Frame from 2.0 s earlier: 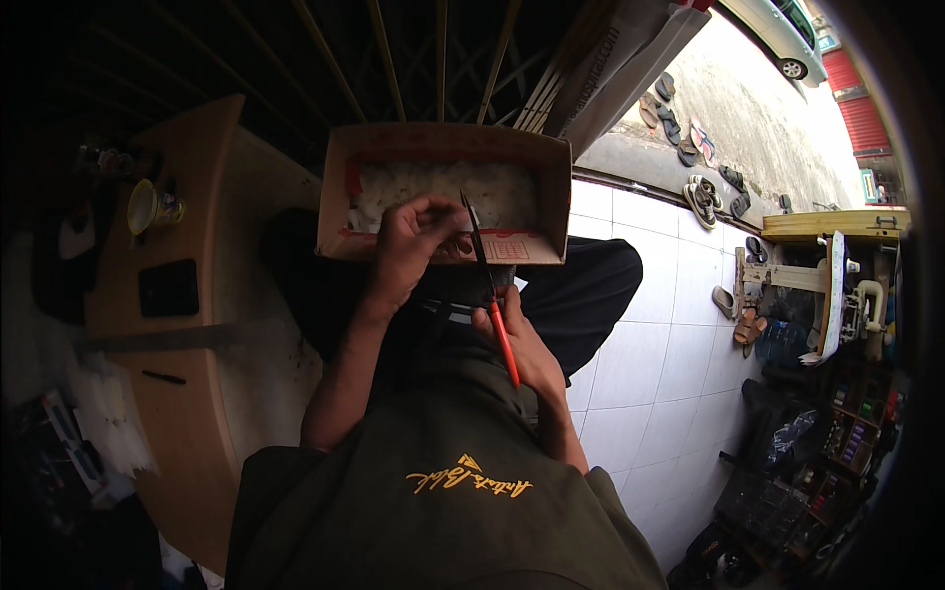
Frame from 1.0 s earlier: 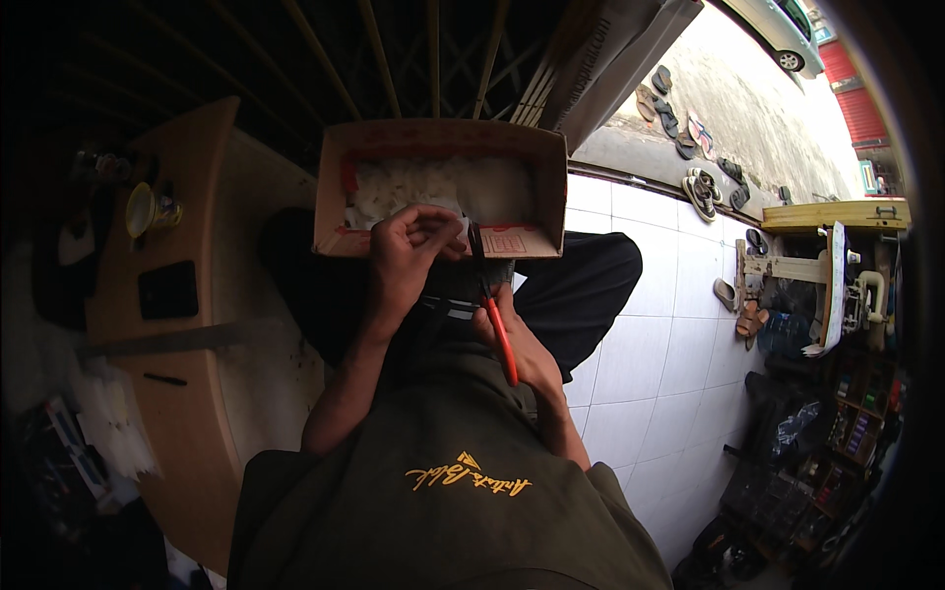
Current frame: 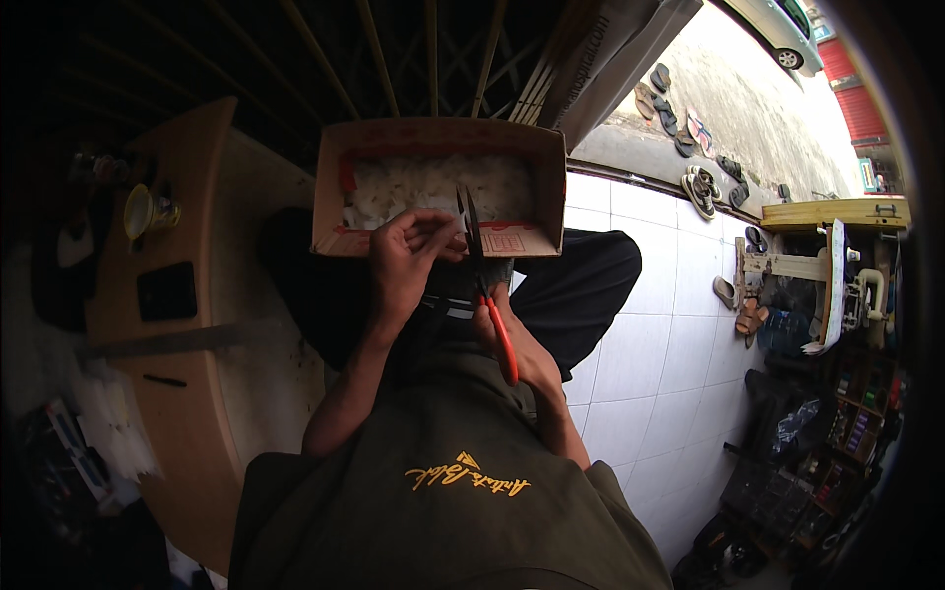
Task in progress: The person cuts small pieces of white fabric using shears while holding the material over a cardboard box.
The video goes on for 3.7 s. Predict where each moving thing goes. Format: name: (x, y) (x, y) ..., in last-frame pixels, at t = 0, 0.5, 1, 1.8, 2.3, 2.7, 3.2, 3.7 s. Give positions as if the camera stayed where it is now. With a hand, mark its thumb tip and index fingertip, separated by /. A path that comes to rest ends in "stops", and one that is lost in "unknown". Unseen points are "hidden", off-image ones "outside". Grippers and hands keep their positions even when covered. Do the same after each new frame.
bunch of white fabric scraps: hidden hidden hidden hidden hidden (379, 196) (402, 189) (416, 193)
left hand: (456, 228)/(454, 220) (459, 236)/(460, 234) (446, 223)/(443, 219) (393, 183)/(401, 171) (375, 191)/(380, 188) (369, 184)/(379, 172) (386, 181)/(385, 168) (394, 187)/(397, 185)

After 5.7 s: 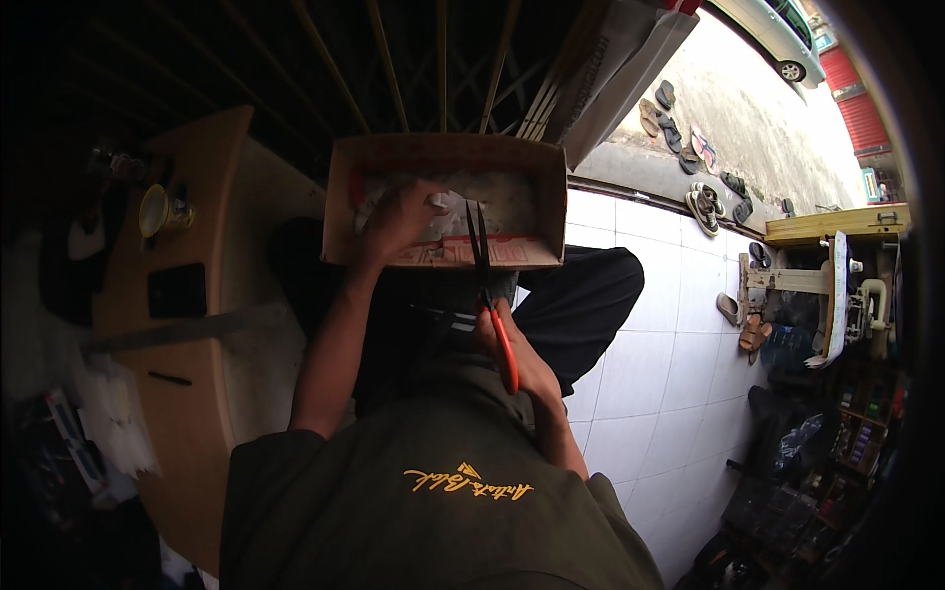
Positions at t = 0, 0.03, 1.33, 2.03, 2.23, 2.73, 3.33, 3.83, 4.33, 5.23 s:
bunch of white fabric scraps: (443, 206) (441, 207) (419, 192) (417, 200) (416, 201) (434, 213) (453, 236) (452, 255) (447, 250) (462, 239)
left hand: (436, 211)/(440, 191) (434, 209)/(438, 190) (427, 190)/(435, 189) (418, 190)/(440, 193) (414, 188)/(436, 190) (437, 209)/(441, 202) (466, 235)/(466, 225) (467, 255)/(465, 247) (463, 248)/(460, 241) (467, 238)/(468, 225)

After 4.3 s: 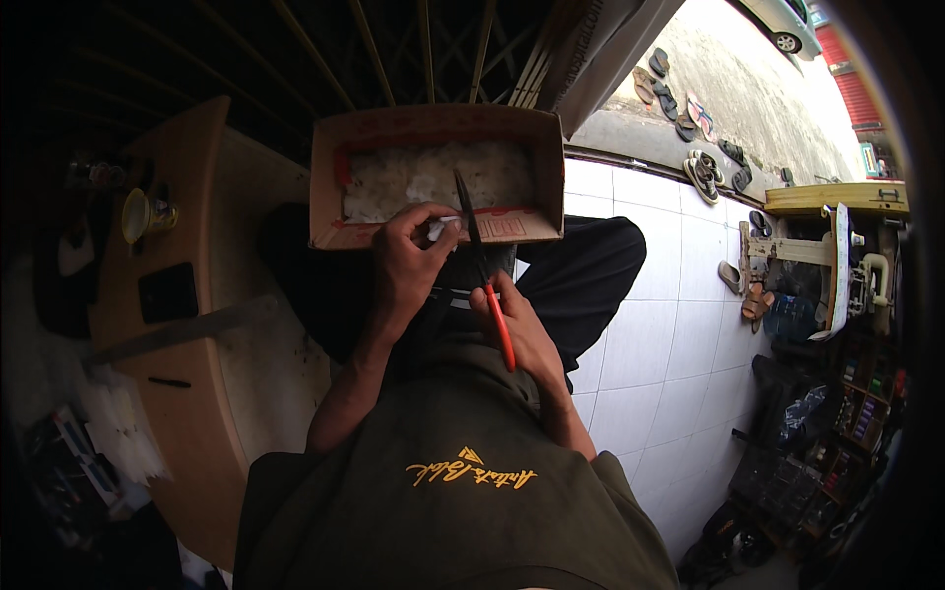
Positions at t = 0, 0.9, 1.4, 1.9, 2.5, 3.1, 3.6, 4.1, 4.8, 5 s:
bunch of white fabric scraps: (440, 227) (455, 215) (452, 221) (452, 209) (453, 210) (450, 223) (448, 222) (453, 219) stops
left hand: (457, 224)/(454, 217) (460, 213)/(460, 200) (460, 221)/(458, 213) (449, 212)/(448, 196) (459, 210)/(459, 196) (459, 218)/(461, 210) (458, 219)/(457, 211) (451, 225)/(456, 208) (461, 221)/(461, 211) (464, 223)/(464, 214)
right hand: (469, 294)/(487, 296) (467, 296)/(488, 294) (468, 295)/(489, 306) (472, 297)/(487, 301) (467, 300)/(487, 299) (466, 297)/(487, 295) (469, 294)/(493, 307) (469, 295)/(489, 312) (457, 310)/(481, 294) (458, 310)/(481, 282)

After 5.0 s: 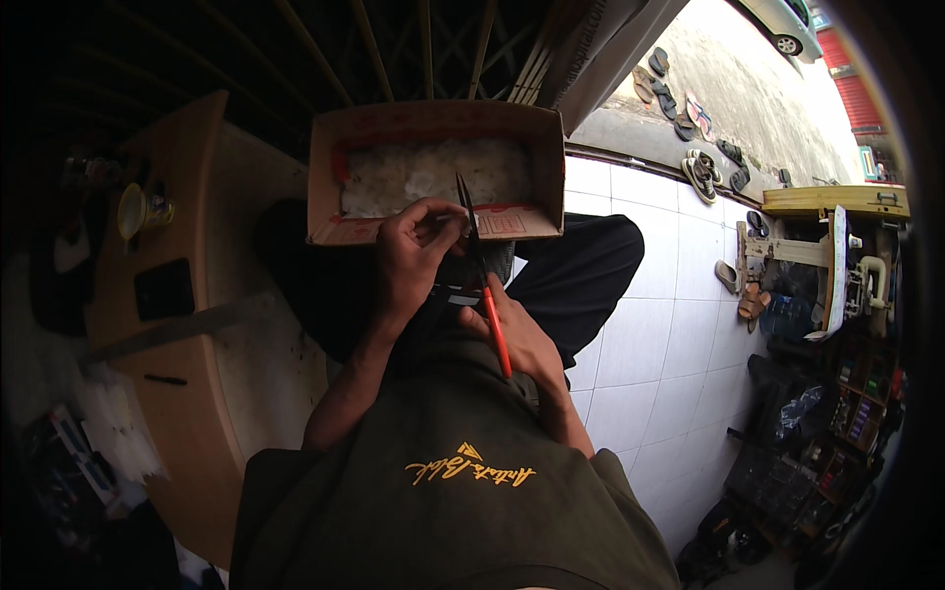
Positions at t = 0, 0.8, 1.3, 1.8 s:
right hand: (457, 307)/(479, 280) (463, 293)/(481, 297) (466, 289)/(484, 309) (456, 307)/(478, 289)

